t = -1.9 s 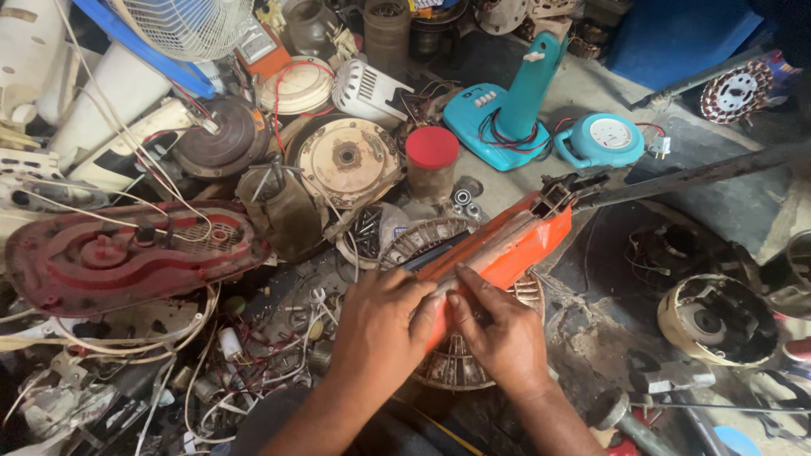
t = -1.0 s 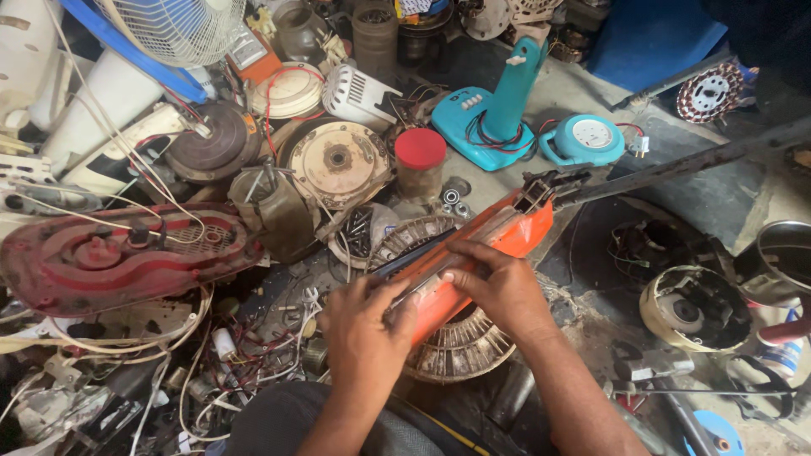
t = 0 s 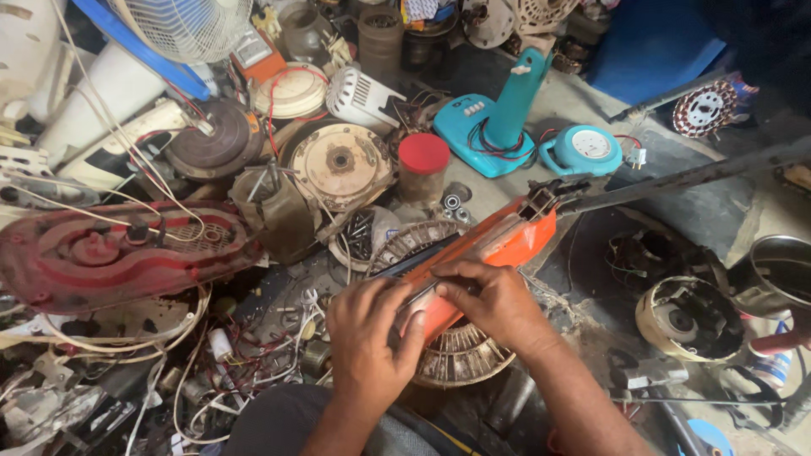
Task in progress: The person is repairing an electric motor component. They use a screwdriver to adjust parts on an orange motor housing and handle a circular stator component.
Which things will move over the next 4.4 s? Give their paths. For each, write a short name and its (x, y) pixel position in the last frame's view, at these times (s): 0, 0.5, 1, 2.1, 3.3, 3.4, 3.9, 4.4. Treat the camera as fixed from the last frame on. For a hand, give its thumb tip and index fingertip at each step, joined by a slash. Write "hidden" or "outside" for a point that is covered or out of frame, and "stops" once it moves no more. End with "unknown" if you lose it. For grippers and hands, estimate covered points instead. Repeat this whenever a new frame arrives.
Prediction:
flat dark metal strip: hidden hidden (551, 343) hidden (571, 346) (558, 353) (508, 361) (511, 333)
left hand: (422, 317)/(407, 288) (409, 313)/(403, 294) (406, 317)/(403, 298) (400, 319)/(394, 303) (414, 313)/(393, 281) (414, 314)/(390, 281) (488, 436)/(463, 374) (435, 382)/(438, 355)
right hand: (441, 293)/(438, 274) (561, 276)/(532, 282) (592, 274)/(576, 278) (607, 310)/(603, 301) (604, 340)/(603, 340) (610, 333)/(604, 333) (546, 301)/(535, 286) (570, 295)/(570, 274)

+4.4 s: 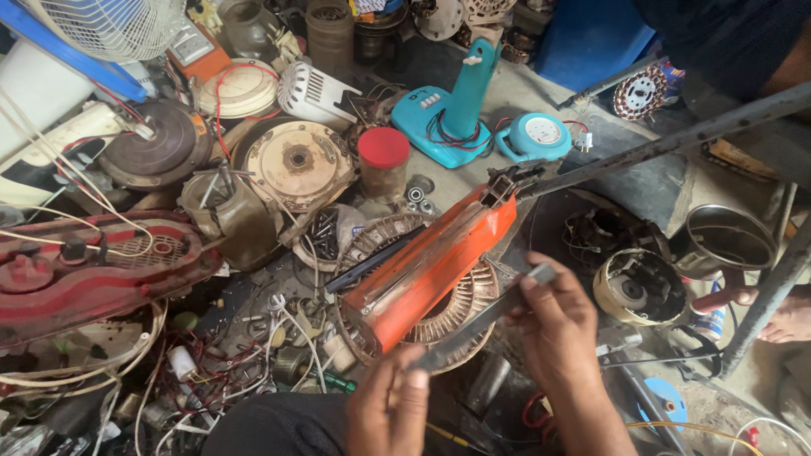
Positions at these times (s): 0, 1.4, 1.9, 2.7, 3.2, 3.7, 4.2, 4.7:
flat dark metal strip: (482, 319) (453, 259) (447, 258) (451, 253) stops
left hand: (411, 374)/(412, 347) (425, 296)/(424, 271) (427, 300)/(422, 273) (428, 290)/(429, 265) (431, 288)/(431, 267) (437, 287)/(435, 265) (432, 291)/(433, 265) (428, 290)/(432, 264)
right hand: (535, 278)/(533, 258) (490, 244)/(497, 229) (474, 251)/(485, 237) (469, 264)/(478, 240) stops

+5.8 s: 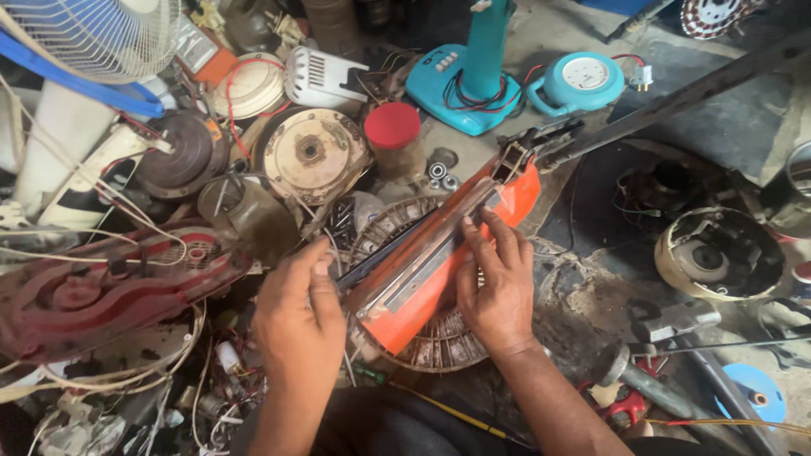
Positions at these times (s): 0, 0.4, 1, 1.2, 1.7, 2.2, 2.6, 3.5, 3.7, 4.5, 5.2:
flat dark metal strip: (436, 260) (433, 262) (431, 261) (426, 264) (417, 270) (429, 267) (422, 267) (466, 234) (468, 233) (469, 232) (469, 222)
left hand: (326, 267)/(328, 238) (400, 312)/(390, 293) (396, 312)/(394, 295) (395, 314)/(388, 298) (384, 325)/(378, 307) (292, 289)/(289, 287) (293, 273)/(294, 276) (464, 235)/(462, 224) (458, 248)/(461, 211) (459, 251)/(463, 216) (450, 257)/(458, 212)
right hand: (472, 264)/(468, 222) (471, 266)/(463, 222) (459, 255)/(466, 224) (443, 257)/(456, 224) (442, 264)/(454, 231) (439, 258)/(453, 224) (431, 258)/(447, 236) (475, 250)/(482, 234) (487, 241)/(493, 233) (495, 231)/(496, 216) (483, 223)/(490, 219)

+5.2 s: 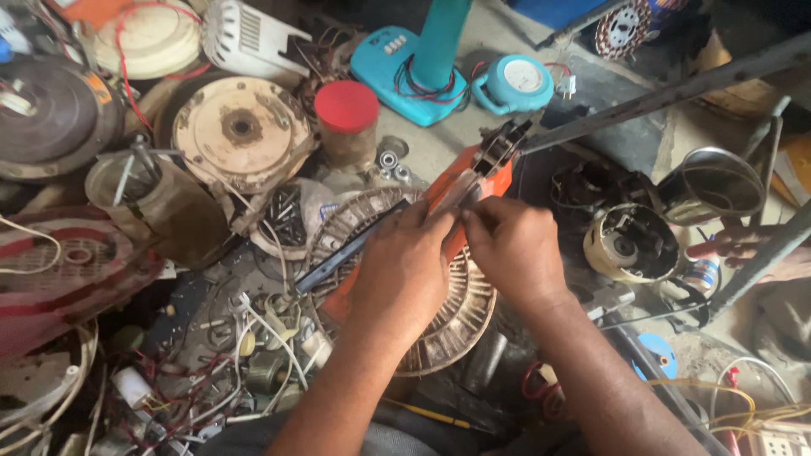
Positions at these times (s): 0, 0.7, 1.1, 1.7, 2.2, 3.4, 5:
orange metal housing: (450, 228) (450, 228) (450, 228) (450, 228) (450, 228) (450, 228) (427, 235)
left hand: (440, 250)/(451, 202) (432, 245)/(444, 200) (431, 243)/(443, 203) (430, 244)/(439, 201) (428, 239)/(439, 198) (433, 236)/(434, 203) (445, 225)/(447, 192)
right hand: (471, 214)/(476, 210) (469, 214)/(473, 201) (465, 211)/(473, 209) (469, 199)/(475, 215) (462, 188)/(473, 215) (479, 200)/(480, 217) (443, 427)/(436, 414)

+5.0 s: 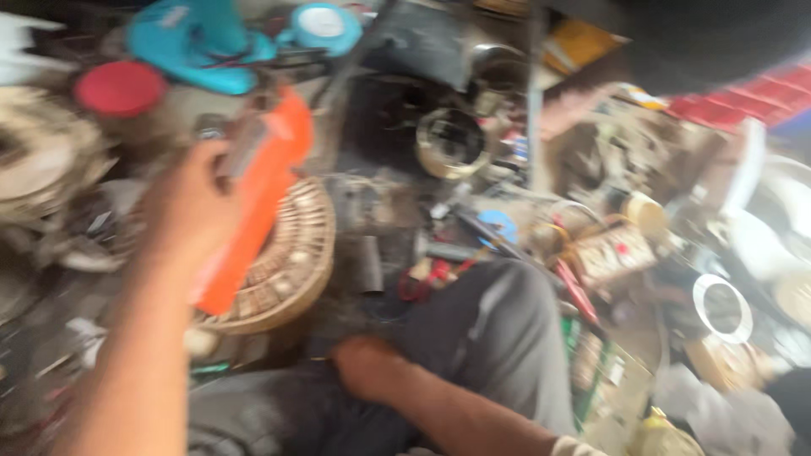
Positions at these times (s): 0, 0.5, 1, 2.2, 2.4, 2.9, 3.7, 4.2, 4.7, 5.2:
orange metal housing: (251, 203) hidden hidden (234, 202) (234, 206) (229, 205) (219, 203) (210, 213) stops
flat dark metal strip: (243, 152) hidden hidden (230, 159) (229, 161) (222, 159) (215, 165) (195, 218) stops
flat dark metal strip: (104, 243) (104, 243) (104, 243) (104, 243) (104, 243) (104, 243) (104, 243) (104, 243) (104, 243) (68, 242)
yellow-handled screwdriver: hidden hidden hidden (294, 144) (290, 144) (286, 140) (266, 144) (334, 185) (380, 235) (375, 236)
right hand: (343, 366)/(337, 359) (607, 274)/(619, 261) (598, 258)/(601, 252) (311, 153)/(299, 133) (308, 152)/(294, 134) (273, 150)/(294, 128) (267, 152)/(278, 142) (351, 186)/(370, 195) (387, 236)/(395, 232) (380, 232)/(387, 229)

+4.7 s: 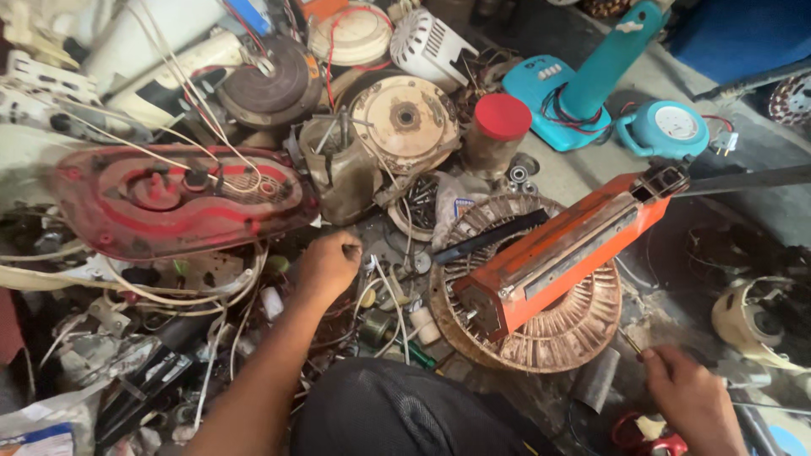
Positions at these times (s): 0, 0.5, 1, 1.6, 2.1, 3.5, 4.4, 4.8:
orange metal housing: (558, 253) (558, 253) (558, 253) (552, 253) (543, 251) (560, 270) (571, 263) (571, 253)
flat dark metal strip: (490, 237) (477, 224) (547, 182) (541, 202) (539, 211) (520, 209) (536, 225) (584, 240)
yellow-handled screwdriver: (636, 347) (635, 346) (687, 347) (650, 207) (627, 202) (615, 295) (682, 243) (675, 294)
left hand: (355, 250)/(354, 245) (428, 238)/(425, 233) (498, 231)/(492, 222) (493, 258)/(497, 239) (497, 270)/(504, 252) (496, 275)/(512, 236) (556, 294)/(535, 250) (589, 279)/(590, 250)
right hand: (650, 356)/(652, 354) (650, 349)/(651, 347) (666, 348)/(680, 343) (628, 207)/(632, 175) (608, 209)/(593, 195) (648, 223)/(614, 234) (638, 237)/(627, 229) (633, 285)/(628, 256)

